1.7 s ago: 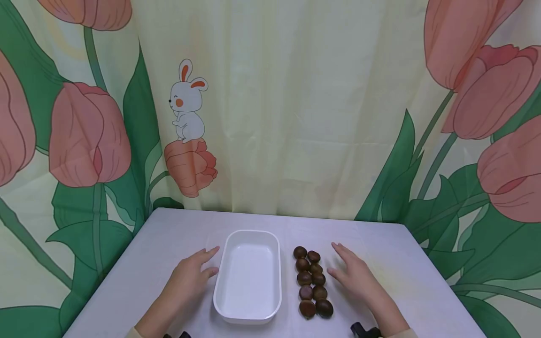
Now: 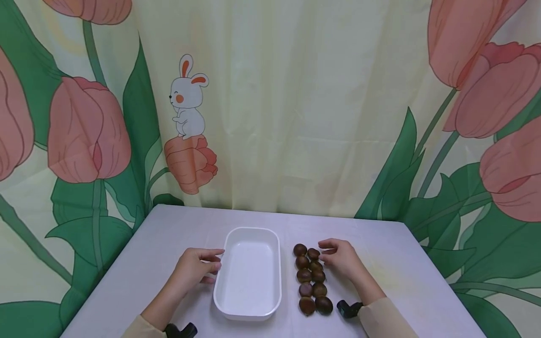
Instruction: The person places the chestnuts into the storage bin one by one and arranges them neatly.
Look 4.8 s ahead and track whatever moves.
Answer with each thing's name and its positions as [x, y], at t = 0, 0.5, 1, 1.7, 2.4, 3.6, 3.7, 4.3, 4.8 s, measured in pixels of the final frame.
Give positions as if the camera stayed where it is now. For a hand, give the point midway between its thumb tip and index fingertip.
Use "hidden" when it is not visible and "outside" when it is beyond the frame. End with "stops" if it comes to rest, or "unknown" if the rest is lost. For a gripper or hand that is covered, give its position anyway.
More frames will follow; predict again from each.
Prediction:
brown chestnut: [313, 253] [313, 253] [313, 253] [313, 253] [312, 246] [284, 237] [281, 237] [264, 233] [255, 229]
right hand: [322, 253] [317, 252] [316, 254] [316, 255] [314, 247] [284, 239] [282, 238] [265, 234] [256, 231]

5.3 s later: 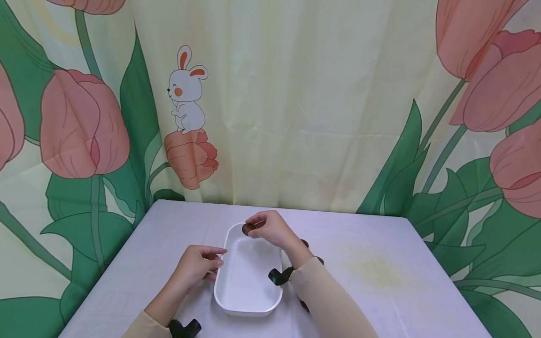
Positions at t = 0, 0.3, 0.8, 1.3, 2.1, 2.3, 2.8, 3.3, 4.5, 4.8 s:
brown chestnut: [248, 229] [246, 233] [243, 238] [241, 241] stops
right hand: [248, 230] [247, 234] [245, 240] [243, 243] [245, 243] [244, 243] [243, 243] [244, 242] [255, 230] [261, 228]

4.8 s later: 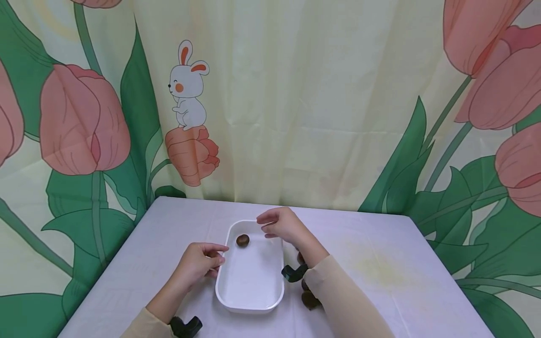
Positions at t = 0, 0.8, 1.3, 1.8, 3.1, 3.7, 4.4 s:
right hand: [262, 226] [282, 223] [298, 227] [310, 233] [307, 241] stops

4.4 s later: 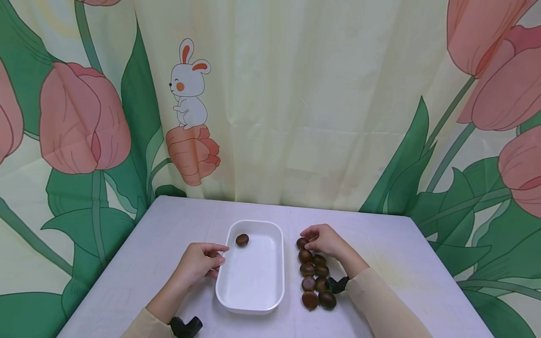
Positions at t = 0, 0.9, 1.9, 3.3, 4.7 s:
brown chestnut: [302, 243] [306, 240] [299, 235] [272, 231] [246, 244]
right hand: [306, 244] [309, 241] [302, 236] [274, 232] [248, 247]

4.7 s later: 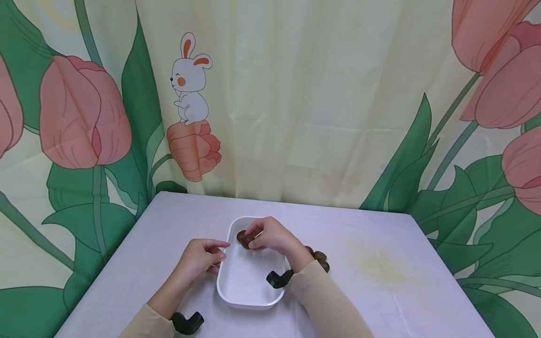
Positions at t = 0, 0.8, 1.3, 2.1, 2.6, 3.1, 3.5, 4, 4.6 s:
right hand: [249, 244] [248, 252] [247, 251] [246, 248] [245, 248] [246, 248] [249, 246] [253, 243] [260, 239]

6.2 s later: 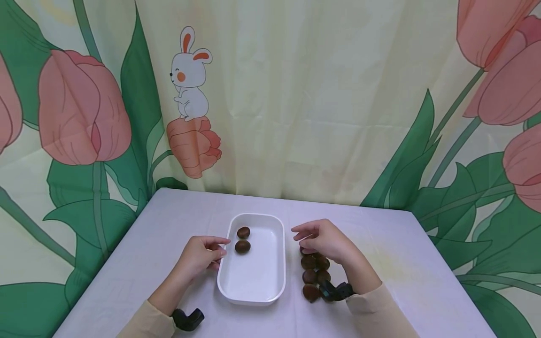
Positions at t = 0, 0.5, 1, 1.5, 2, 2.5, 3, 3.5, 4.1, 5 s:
brown chestnut: [320, 255] [320, 255] [320, 255] [320, 255] [320, 255] [321, 252] [322, 252] [323, 252] [323, 245] [304, 233]
right hand: [298, 239] [314, 241] [325, 246] [328, 250] [324, 251] [324, 252] [325, 255] [326, 254] [325, 247] [304, 233]

